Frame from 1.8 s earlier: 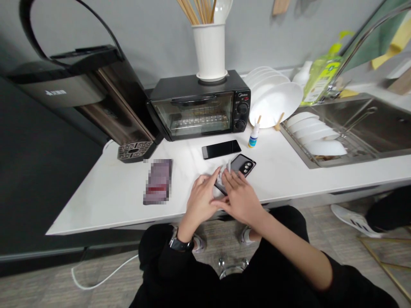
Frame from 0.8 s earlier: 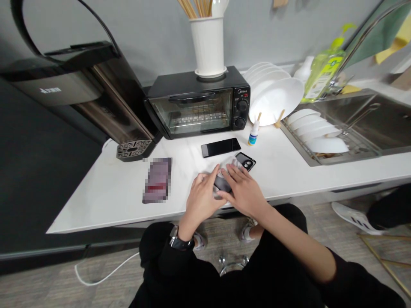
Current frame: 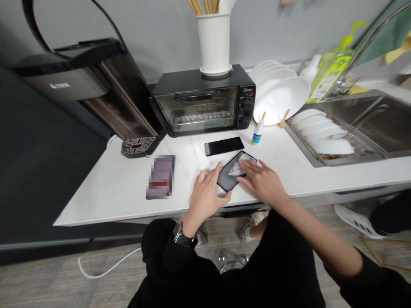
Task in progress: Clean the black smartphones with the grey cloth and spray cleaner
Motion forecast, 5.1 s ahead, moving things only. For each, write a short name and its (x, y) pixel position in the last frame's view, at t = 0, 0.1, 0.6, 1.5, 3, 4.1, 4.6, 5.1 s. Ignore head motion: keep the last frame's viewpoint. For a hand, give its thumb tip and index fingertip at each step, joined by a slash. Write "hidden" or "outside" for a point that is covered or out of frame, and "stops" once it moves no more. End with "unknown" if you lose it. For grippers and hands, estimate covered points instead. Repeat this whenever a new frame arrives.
grey cloth: (241, 167) (243, 163) (232, 169) (236, 177) (234, 176) (227, 176) (242, 166) (228, 180)
right hand: (236, 178)/(236, 165) (233, 175)/(235, 161) (229, 184)/(228, 171) (231, 193)/(234, 174) (229, 186)/(228, 175) (222, 190)/(221, 175) (229, 182)/(229, 171) (228, 191)/(225, 178)

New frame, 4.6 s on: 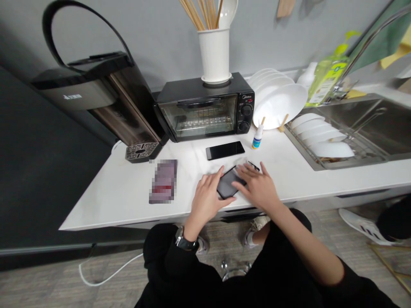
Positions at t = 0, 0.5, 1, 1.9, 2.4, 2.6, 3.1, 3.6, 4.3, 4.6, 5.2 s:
grey cloth: (243, 169) (229, 183) (235, 180) (225, 186) (241, 168) (224, 184) (245, 164) (241, 167) (225, 186) (233, 172) (245, 166)
right hand: (230, 186)/(230, 174) (230, 194)/(226, 181) (231, 192)/(229, 180) (224, 199)/(224, 182) (231, 184)/(230, 173) (223, 198)/(221, 182) (230, 186)/(231, 172) (230, 185)/(230, 172) (223, 198)/(222, 181) (225, 191)/(224, 179) (236, 184)/(236, 169)

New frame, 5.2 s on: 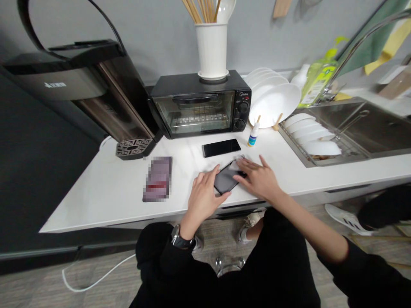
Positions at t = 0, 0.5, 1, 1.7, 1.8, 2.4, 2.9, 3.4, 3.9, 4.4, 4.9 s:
grey cloth: (241, 165) (231, 169) (236, 169) (223, 183) (240, 165) (225, 190) (230, 177) (233, 173) (223, 174) (219, 187) (223, 183)
left hand: (228, 193)/(221, 166) (228, 193)/(221, 167) (227, 193)/(220, 166) (228, 194)/(221, 167) (227, 193)/(221, 166) (228, 194)/(221, 166) (228, 195)/(221, 167) (225, 191)/(218, 172) (220, 183)/(222, 180) (217, 182)/(222, 184) (218, 184)/(223, 183)
right hand: (233, 183)/(233, 168) (229, 189)/(228, 174) (231, 187)/(231, 173) (233, 182)/(232, 168) (232, 181)/(231, 167) (232, 181)/(230, 167) (231, 180)/(229, 168) (236, 182)/(231, 175) (234, 188)/(217, 175) (235, 194)/(221, 170) (223, 196)/(225, 166)

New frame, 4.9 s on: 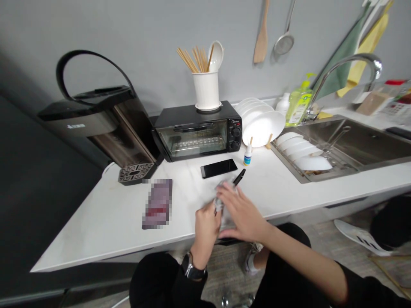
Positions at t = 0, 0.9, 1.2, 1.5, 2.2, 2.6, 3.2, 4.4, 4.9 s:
grey cloth: (222, 201) (223, 197) (236, 177) (239, 173) (223, 201) (241, 171) (228, 188) (233, 176) (232, 179)
right hand: (223, 214)/(222, 183) (221, 214)/(221, 183) (222, 213)/(222, 181) (222, 208)/(225, 176) (221, 217)/(220, 182) (224, 202)/(229, 173) (222, 220)/(220, 185) (219, 212)/(221, 183) (220, 212)/(223, 185)

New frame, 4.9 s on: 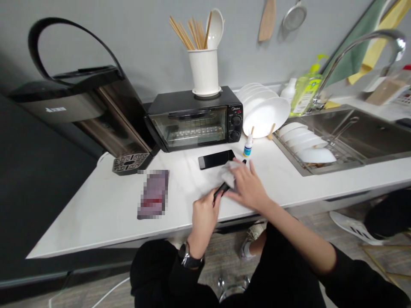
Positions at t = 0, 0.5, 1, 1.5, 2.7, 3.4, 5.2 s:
grey cloth: (231, 174) (209, 194) (228, 174) (231, 166) (213, 180) (224, 183) (225, 175)
right hand: (216, 207)/(221, 179) (210, 214)/(210, 185) (233, 173)/(225, 172) (231, 173)/(218, 167) (219, 170)/(218, 170) (221, 183)/(217, 176) (220, 179)/(220, 168)

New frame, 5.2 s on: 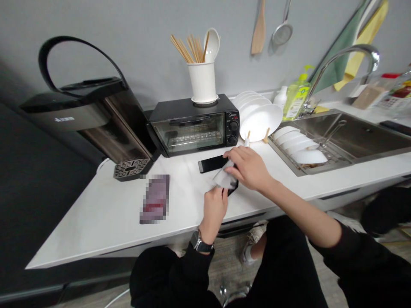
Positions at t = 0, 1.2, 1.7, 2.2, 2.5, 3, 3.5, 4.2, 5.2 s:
grey cloth: (225, 177) (235, 182) (223, 193) (230, 189) (236, 177) (226, 192) (225, 189) (222, 203) (232, 183)
left hand: (224, 188)/(227, 192) (221, 196)/(227, 196) (221, 198)/(225, 199) (220, 197)/(226, 197) (221, 197)/(227, 196) (221, 198)/(226, 199) (221, 198)/(224, 197) (222, 197)/(224, 200) (223, 197)/(227, 198)
right hand: (221, 181)/(219, 171) (223, 197)/(221, 181) (219, 216)/(219, 185) (219, 217)/(219, 184) (221, 206)/(225, 178) (218, 215)/(219, 183) (214, 215)/(217, 182) (216, 215)/(217, 182) (218, 206)/(220, 178)

